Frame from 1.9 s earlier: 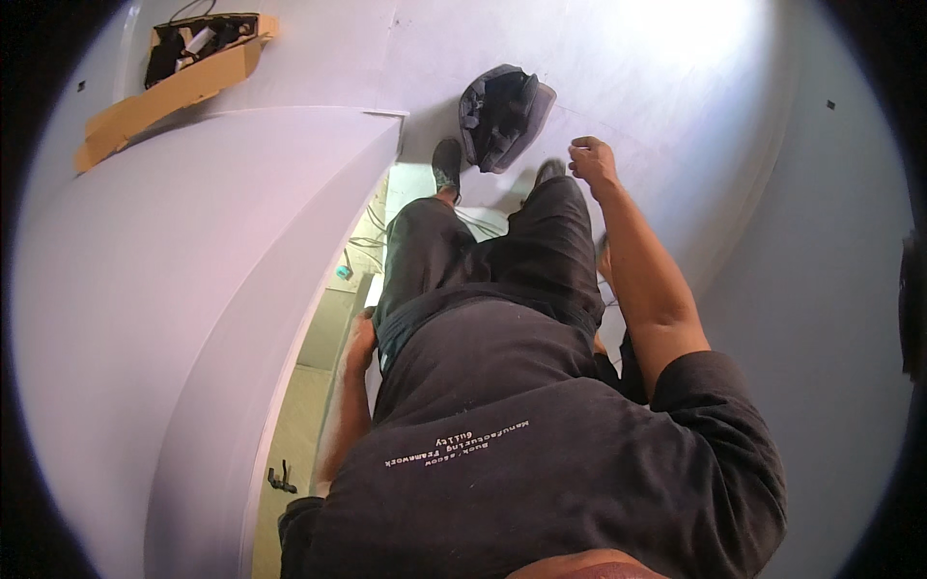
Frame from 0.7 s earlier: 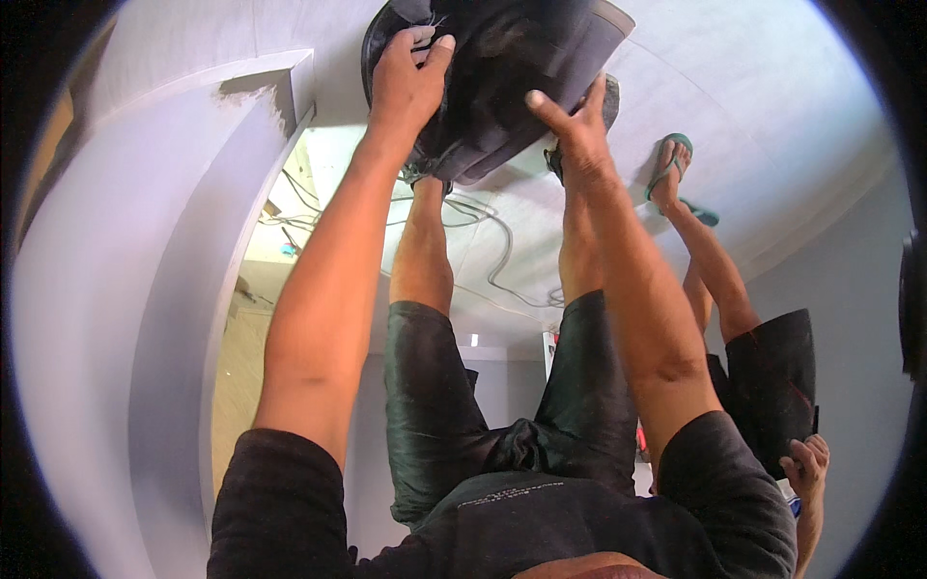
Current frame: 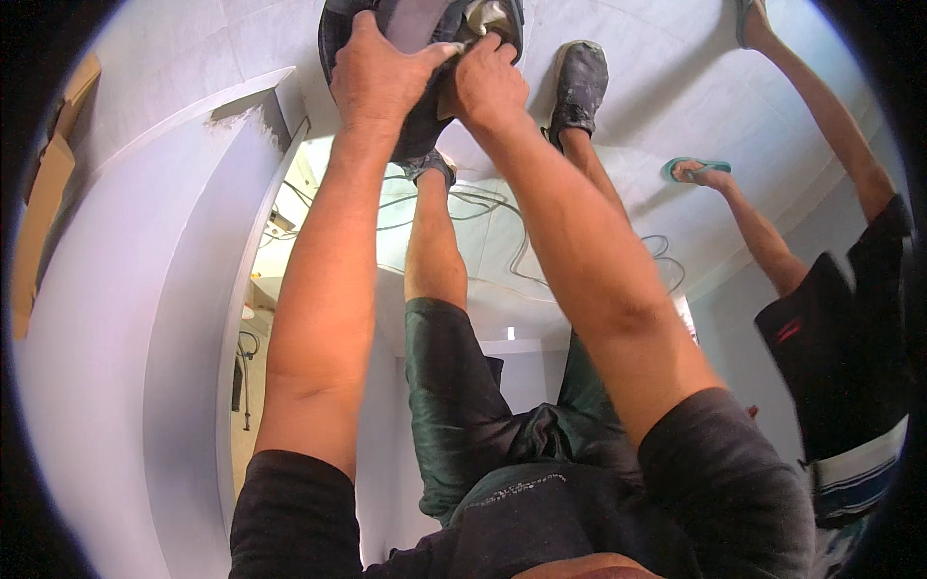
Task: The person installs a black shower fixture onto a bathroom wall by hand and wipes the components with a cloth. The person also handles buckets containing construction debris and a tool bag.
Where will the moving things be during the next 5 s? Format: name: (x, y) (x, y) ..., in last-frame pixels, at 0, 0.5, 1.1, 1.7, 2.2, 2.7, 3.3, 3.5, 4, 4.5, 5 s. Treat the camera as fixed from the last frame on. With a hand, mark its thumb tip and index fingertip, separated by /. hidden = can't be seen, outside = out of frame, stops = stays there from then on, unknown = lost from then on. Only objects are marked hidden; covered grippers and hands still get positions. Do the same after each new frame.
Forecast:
black and grey tool bag: (423, 65) (437, 63) (418, 89) (418, 89) (418, 89) (418, 89) (452, 57) (460, 59) (462, 66) (444, 66) (463, 63)
beige cloth bag: (485, 26) (525, 261) (561, 126) (563, 187) (552, 205) (534, 176) (519, 149) stops
left hand: (445, 49)/(380, 26) (415, 32)/(361, 16) (441, 47)/(388, 6) (539, 187)/(540, 172) (535, 178)/(543, 170) (425, 95)/(420, 75) (377, 46)/(357, 29) (385, 52)/(380, 39) (413, 25)/(407, 23) (391, 27)/(396, 30) (377, 45)/(379, 53)
right hand: (456, 73)/(497, 47) (615, 287)/(602, 282) (580, 165)/(589, 161) (584, 225)/(602, 198) (564, 136)/(564, 138) (579, 137)/(607, 97) (527, 85)/(523, 76) (520, 68)/(513, 53) (497, 50)/(486, 46) (481, 49)/(478, 45) (460, 26)/(448, 15)

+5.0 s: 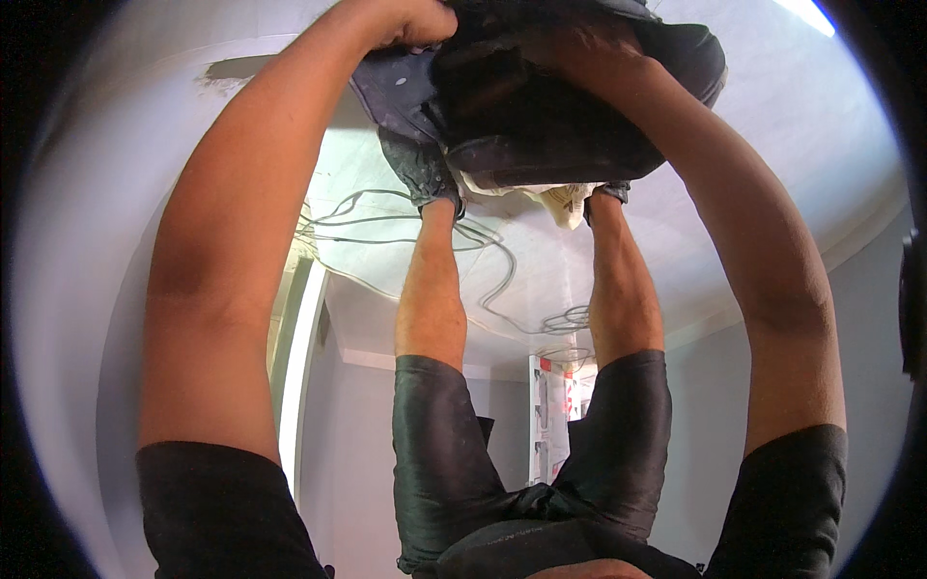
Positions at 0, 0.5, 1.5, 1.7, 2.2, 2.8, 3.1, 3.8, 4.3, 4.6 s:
black and grey tool bag: (529, 94) (548, 110) (559, 91) (564, 107) (542, 115) (534, 102) (534, 114) (533, 101) (500, 73) (559, 60)
left hand: (438, 41)/(433, 52) (487, 52)/(492, 40) (560, 108)/(547, 77) (549, 77)/(532, 62) (482, 18)/(468, 7) (509, 21)/outside (513, 21)/(544, 5) (546, 59)/(565, 36) (561, 77)/(530, 66) (538, 41)/(500, 34)
right hand: (541, 51)/(530, 34) (547, 58)/(536, 25) (628, 159)/(636, 109) (646, 164)/(639, 115) (608, 148)/(600, 132) (619, 136)/(613, 122) (634, 166)/(608, 153) (620, 102)/(644, 46) (619, 100)/(585, 94) (528, 148)/(559, 103)

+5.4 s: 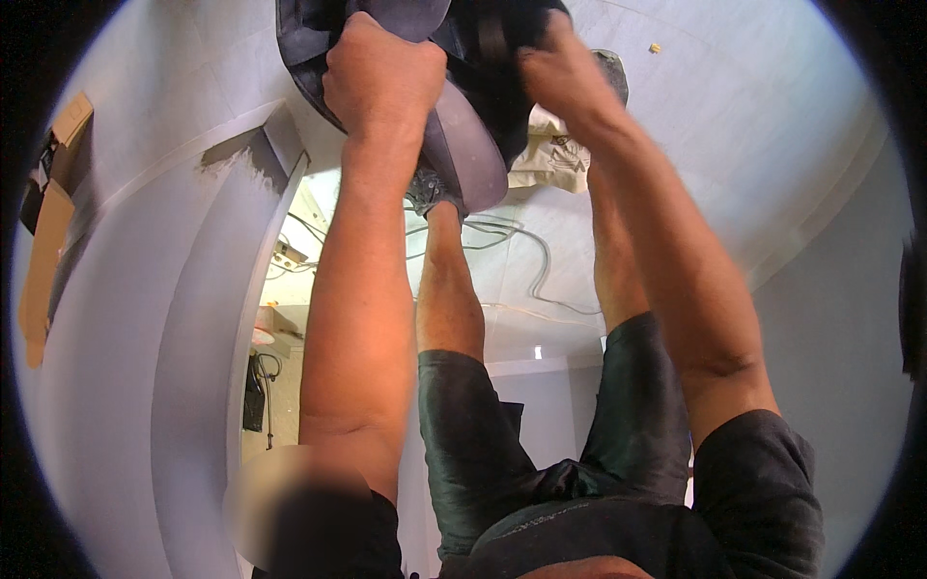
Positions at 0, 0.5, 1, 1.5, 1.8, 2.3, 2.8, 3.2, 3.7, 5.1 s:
black and grey tool bag: (442, 72) (431, 61) (435, 83) (405, 82) (400, 78) (397, 80) (389, 74) (394, 86) (391, 85) (346, 101)
beige cloth bag: (547, 152) (547, 152) (547, 152) (547, 152) (547, 152) (547, 152) (547, 152) (547, 152) (547, 152) (492, 251)
left hand: (422, 44)/(372, 37) (392, 34)/(339, 20) (420, 22)/(400, 3) (378, 27)/outside (373, 22)/outside (354, 17)/outside (336, 7)/outside (381, 22)/outside (378, 41)/outside (388, 278)/(358, 259)
right hand: (534, 34)/(533, 12) (466, 31)/(474, 31) (436, 51)/(444, 49) (436, 54)/(444, 53) (437, 59)/(446, 59) (432, 69)/(441, 69) (415, 111)/(421, 111) (420, 100)/(428, 100) (440, 111)/(445, 110) (540, 205)/(537, 188)

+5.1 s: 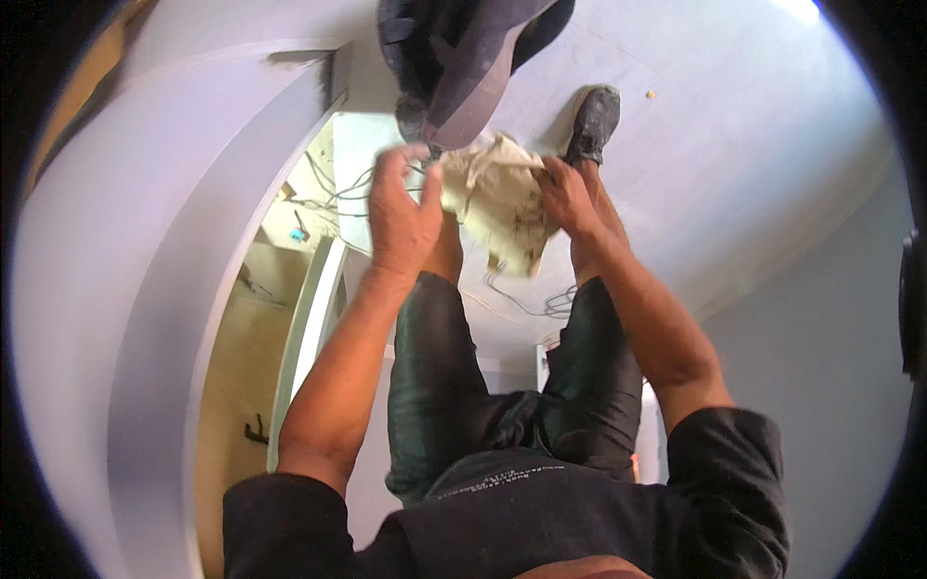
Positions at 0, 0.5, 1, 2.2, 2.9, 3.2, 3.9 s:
beige cloth bag: (495, 200) (603, 395) (510, 515) (321, 540) (354, 497) (318, 431) (276, 428)
left hand: (439, 171)/(423, 151) (600, 329)/(618, 330) (462, 537)/(489, 458) (494, 429)/(504, 418) (509, 419)/(519, 407) (521, 408)/(534, 398) (363, 440)/(368, 434)
right hand: (537, 179)/(538, 169) (633, 321)/(616, 270) (530, 469)/(509, 437) (188, 572)/(112, 434) (282, 475)/(244, 402) (252, 387)/(195, 298) (270, 400)/(233, 376)

